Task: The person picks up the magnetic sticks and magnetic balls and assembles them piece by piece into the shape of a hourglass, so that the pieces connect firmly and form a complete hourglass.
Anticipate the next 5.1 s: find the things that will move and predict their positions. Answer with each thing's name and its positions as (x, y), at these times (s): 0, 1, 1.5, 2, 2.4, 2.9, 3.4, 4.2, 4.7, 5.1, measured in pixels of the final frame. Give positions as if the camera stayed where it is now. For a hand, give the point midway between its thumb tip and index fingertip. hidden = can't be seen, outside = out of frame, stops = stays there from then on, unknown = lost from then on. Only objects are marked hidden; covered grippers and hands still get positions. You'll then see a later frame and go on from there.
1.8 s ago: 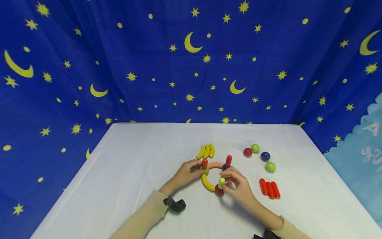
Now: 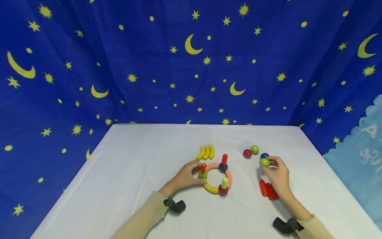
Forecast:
green magnetic ball: (264, 163) (225, 175) (225, 174) (223, 168) (220, 168) (221, 166) (224, 166) (221, 167) stops
left hand: (205, 176) (204, 173) (202, 170) (207, 172) (210, 174) (210, 177) (214, 183) (208, 165) (210, 169) (210, 169)
right hand: (262, 163) (224, 175) (222, 179) (222, 178) (222, 178) (225, 174) (228, 171) stops

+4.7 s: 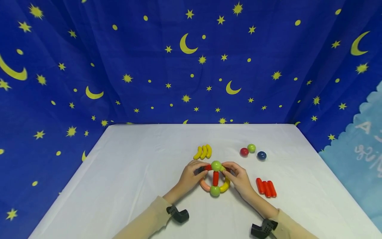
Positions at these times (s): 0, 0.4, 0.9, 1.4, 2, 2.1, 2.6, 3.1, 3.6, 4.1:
red magnetic stick: (272, 189) (272, 189) (272, 189) (272, 189) (272, 185) (270, 178) (236, 153) (214, 151) (213, 155) (213, 155)
right hand: (221, 168) (223, 168) (248, 168) (272, 184) (271, 182) (269, 176) (236, 151) (214, 150) (213, 153) (217, 152)

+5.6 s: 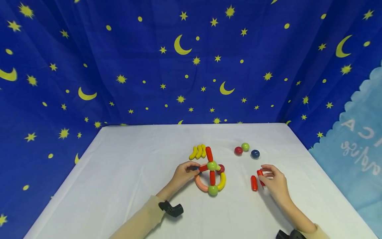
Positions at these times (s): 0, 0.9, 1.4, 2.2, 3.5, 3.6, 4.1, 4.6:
red magnetic stick: (261, 177) (219, 154) (218, 155) stops
blue magnetic ball: (255, 154) (255, 154) (255, 154) hidden (211, 132) (206, 133) (201, 145) (204, 145)
right hand: (259, 171) (219, 150) (222, 147) (250, 149) (210, 130) (205, 131) (197, 143) (201, 143)

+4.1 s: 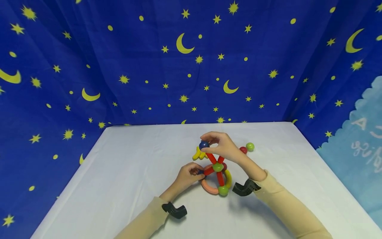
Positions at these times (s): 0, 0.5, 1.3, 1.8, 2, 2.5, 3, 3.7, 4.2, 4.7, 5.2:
red magnetic ball: (244, 150) (244, 150) (244, 150) (244, 150) (244, 150) (244, 150) (241, 147) (237, 143) (228, 141) (225, 143) (226, 145)
left hand: (202, 173) (203, 173) (204, 155) (203, 152) stops
right hand: (200, 144) (204, 143) (210, 133) (206, 146) (206, 146) (212, 144) (235, 145) (232, 142) (224, 139) (220, 141) (222, 135)

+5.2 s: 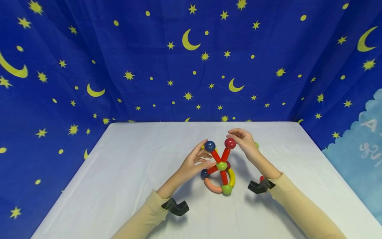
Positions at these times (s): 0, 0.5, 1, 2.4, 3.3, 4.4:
blue magnetic ball: (210, 146) (210, 147) (210, 146) (209, 147) (207, 150) (205, 156)
curved yellow magnetic stick: hidden (216, 148) (218, 147) (218, 136) (219, 140) (212, 142)
right hand: (227, 134) (213, 146) (221, 145) (219, 133) (229, 135) (254, 155)

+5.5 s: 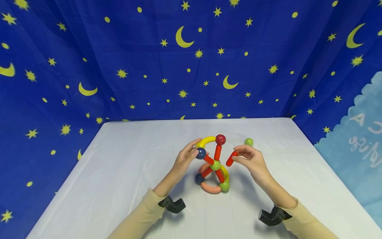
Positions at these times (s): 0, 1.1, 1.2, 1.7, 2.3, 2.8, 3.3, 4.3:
red magnetic stick: (232, 159) (221, 161) stops
green magnetic ball: (249, 142) (249, 142) (249, 142) (249, 142) (250, 141) (242, 137) (227, 155) (226, 158)
right hand: (232, 154) (224, 155) (231, 148) (245, 135) (247, 139) (238, 135) (222, 153) (232, 134)

